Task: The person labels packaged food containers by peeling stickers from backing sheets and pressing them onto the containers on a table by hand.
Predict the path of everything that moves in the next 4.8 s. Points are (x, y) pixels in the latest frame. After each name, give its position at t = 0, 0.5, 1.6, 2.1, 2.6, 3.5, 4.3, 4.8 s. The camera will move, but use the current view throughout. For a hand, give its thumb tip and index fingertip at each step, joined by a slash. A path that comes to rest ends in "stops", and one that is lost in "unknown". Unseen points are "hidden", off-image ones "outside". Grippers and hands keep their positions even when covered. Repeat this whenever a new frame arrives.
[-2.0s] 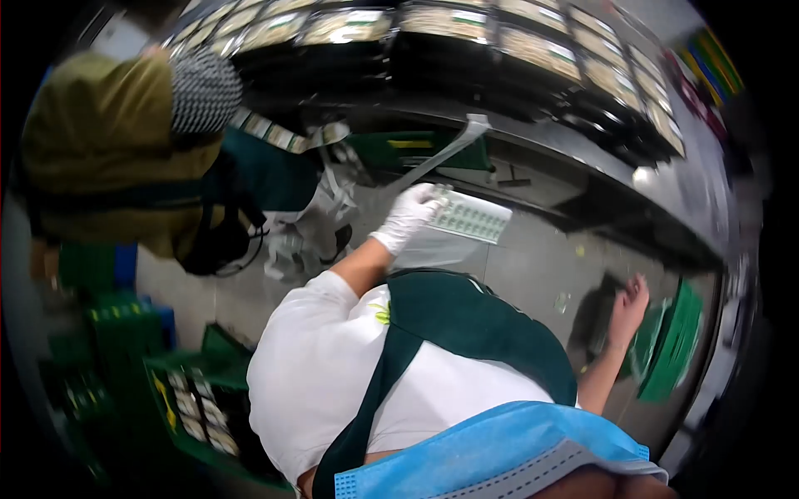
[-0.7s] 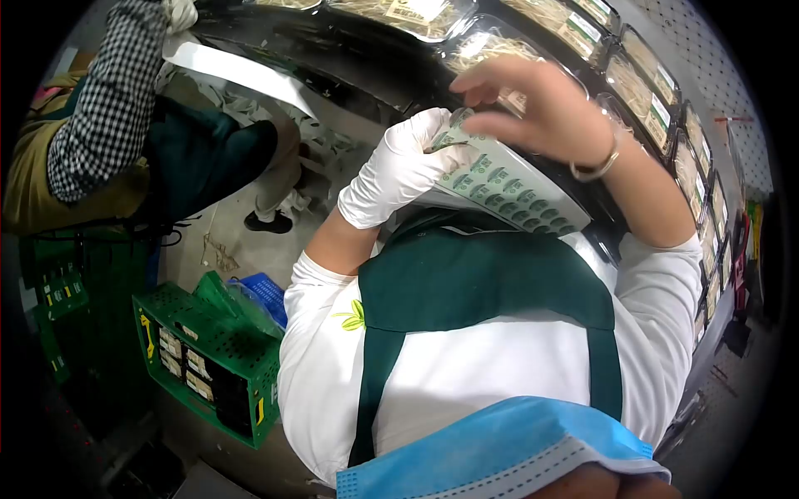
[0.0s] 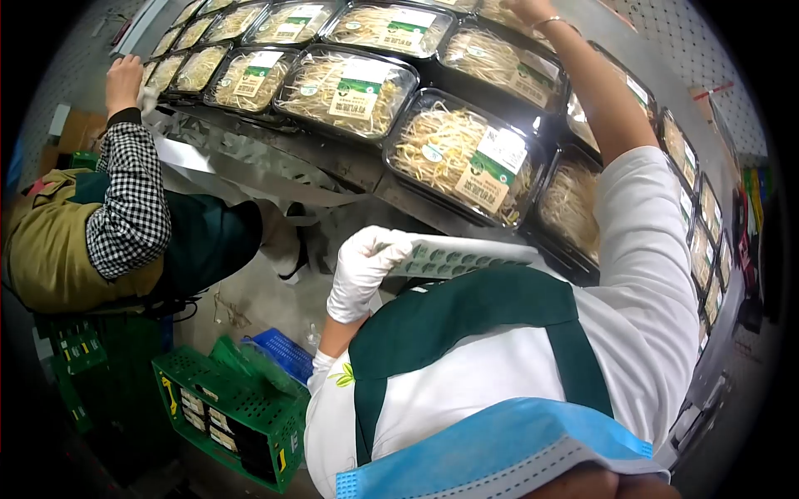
sheet of green oval stickers: (459, 257) (493, 275) (481, 306) (469, 317) (479, 278) (453, 284) (539, 305) (578, 315)
left hand: (405, 248)/(402, 243) (441, 269)/(437, 252) (433, 300)/(423, 273) (415, 297)/(402, 298) (427, 252)/(411, 253) (403, 255)/(389, 262) (505, 274)/(498, 275) (550, 295)/(550, 287)
right hand: (498, 4)/outside (624, 78)/(629, 85) (551, 295)/(554, 279) (532, 305)/(537, 286) (602, 194)/(604, 179) (590, 212)/(615, 181) (661, 239)/(673, 223) (660, 213)/(661, 193)

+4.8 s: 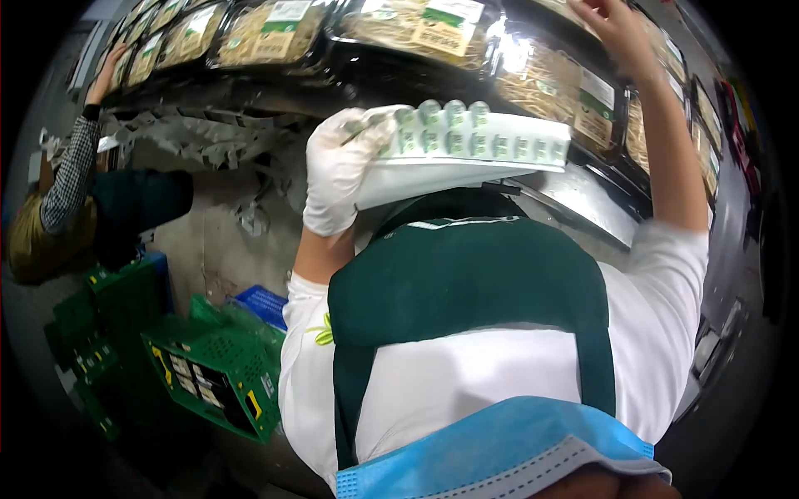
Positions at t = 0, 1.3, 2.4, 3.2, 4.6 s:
sheet of green oval stickers: (459, 150) (469, 177) (533, 220) (566, 288) (669, 236)
left hand: (389, 125)/(389, 116) (393, 157)/(395, 164) (474, 185)/(471, 188) (542, 249)/(555, 225) (638, 199)/(638, 193)
right hand: (572, 13)/outside outside (676, 91)/(687, 81) (563, 250)/(572, 243) (692, 250)/(703, 228)

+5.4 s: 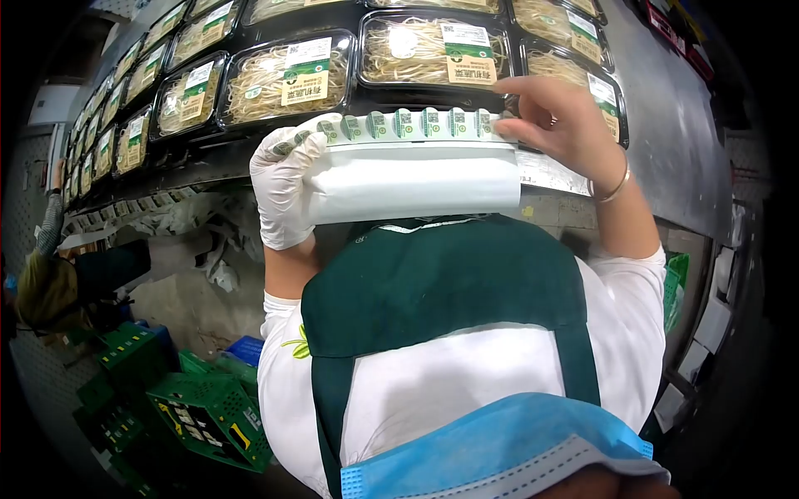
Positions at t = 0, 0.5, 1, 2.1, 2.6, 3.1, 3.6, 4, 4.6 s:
sheet of green oval stickers: (412, 160) (410, 154) (434, 161) hidden hidden hidden hidden hidden hidden
long white label strip: hidden hidden hidden hidden hidden (311, 215) (264, 283) (273, 336) (399, 294)
left hand: (318, 136)/(312, 133) (316, 134)/(316, 127) (365, 160)/(358, 155) (296, 259)/(301, 259) (294, 306)/(292, 306) (291, 272)/(284, 265) (268, 288)/(273, 285) (272, 357)/(279, 351) (368, 340)/(385, 322)
right hand: (501, 122)/(508, 106) outside outside (691, 136)/(698, 140) (302, 235)/(301, 227) (320, 217)/(322, 217) (275, 254)/(277, 274) (286, 303)/(299, 322) (600, 243)/(582, 215)

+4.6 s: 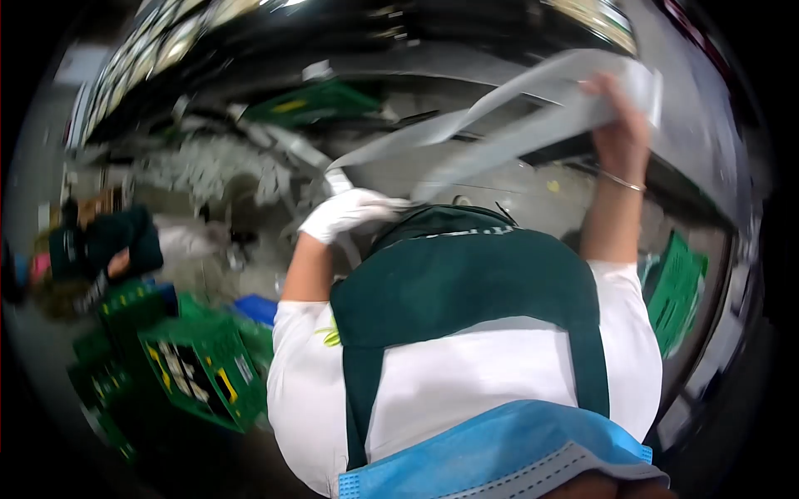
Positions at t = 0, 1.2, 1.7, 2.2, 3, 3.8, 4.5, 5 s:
long white label strip: (424, 143) (406, 35) outside outside outside outside outside (257, 1)
left hand: (384, 223)/(404, 208) (418, 37)/(418, 38) outside outside outside outside outside outside
right hand: (613, 88)/(593, 71) (429, 19)/(437, 15) outside outside outside outside outside outside

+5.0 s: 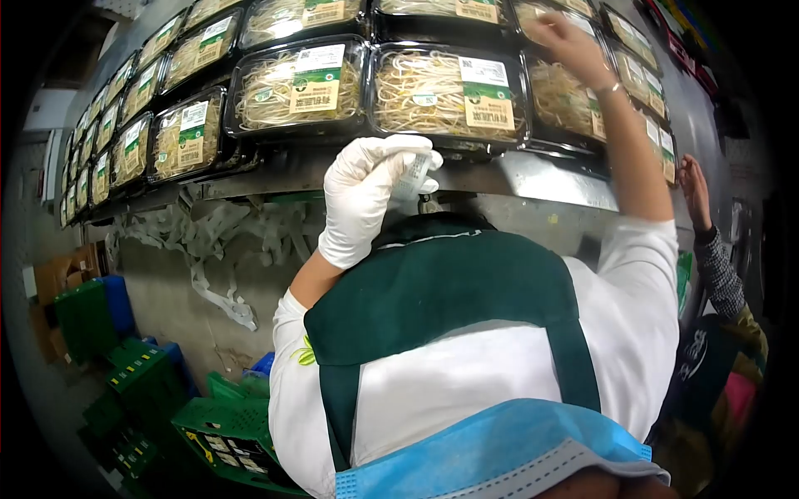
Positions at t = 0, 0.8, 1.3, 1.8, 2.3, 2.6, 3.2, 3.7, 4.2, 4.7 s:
long white label strip: (412, 175) (331, 228) (262, 264) (299, 227) (275, 158) (323, 166) (362, 228) (372, 213) (328, 247) (284, 251)
left hand: (414, 162)/(417, 153) (328, 219)/(322, 229) (259, 252)/(261, 241) (296, 212)/(300, 200) (265, 145)/(268, 163) (327, 159)/(333, 161) (382, 208)/(387, 210) (373, 177)/(381, 191) (335, 210)/(346, 218) (262, 294)/(270, 266)
right hand: (523, 33)/(525, 29) (401, 195)/(401, 147) (414, 60)/(440, 50) outside (293, 105)/(288, 80) outside outside (435, 236)/(439, 228) (375, 190)/(374, 178) (379, 195)/(377, 175)

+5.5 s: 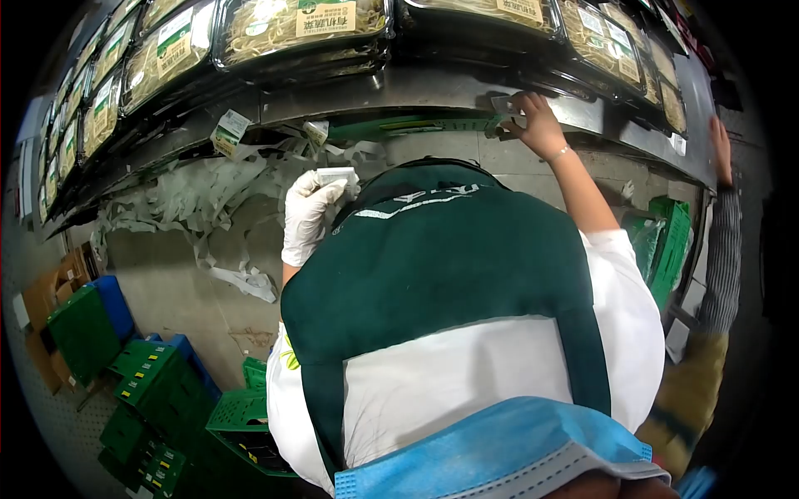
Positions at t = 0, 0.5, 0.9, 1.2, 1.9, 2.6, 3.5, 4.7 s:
long white label strip: (335, 180) (346, 164) (344, 168) (326, 164) (285, 185) (278, 126) (264, 71) (194, 118)
small white printed label: (503, 106) (502, 105) (523, 103) hidden hidden hidden hidden hidden
left hand: (341, 186)/(343, 172) (349, 171)/(348, 160) (349, 172)/(350, 160) (326, 168)/(323, 142) (278, 182)/(284, 159) (278, 103)/(286, 96) (259, 57)/(259, 47) (205, 121)/(196, 130)
right hand: (508, 121)/(512, 103) (507, 116)/(508, 104) (529, 94)/(529, 96) outside outside outside unknown

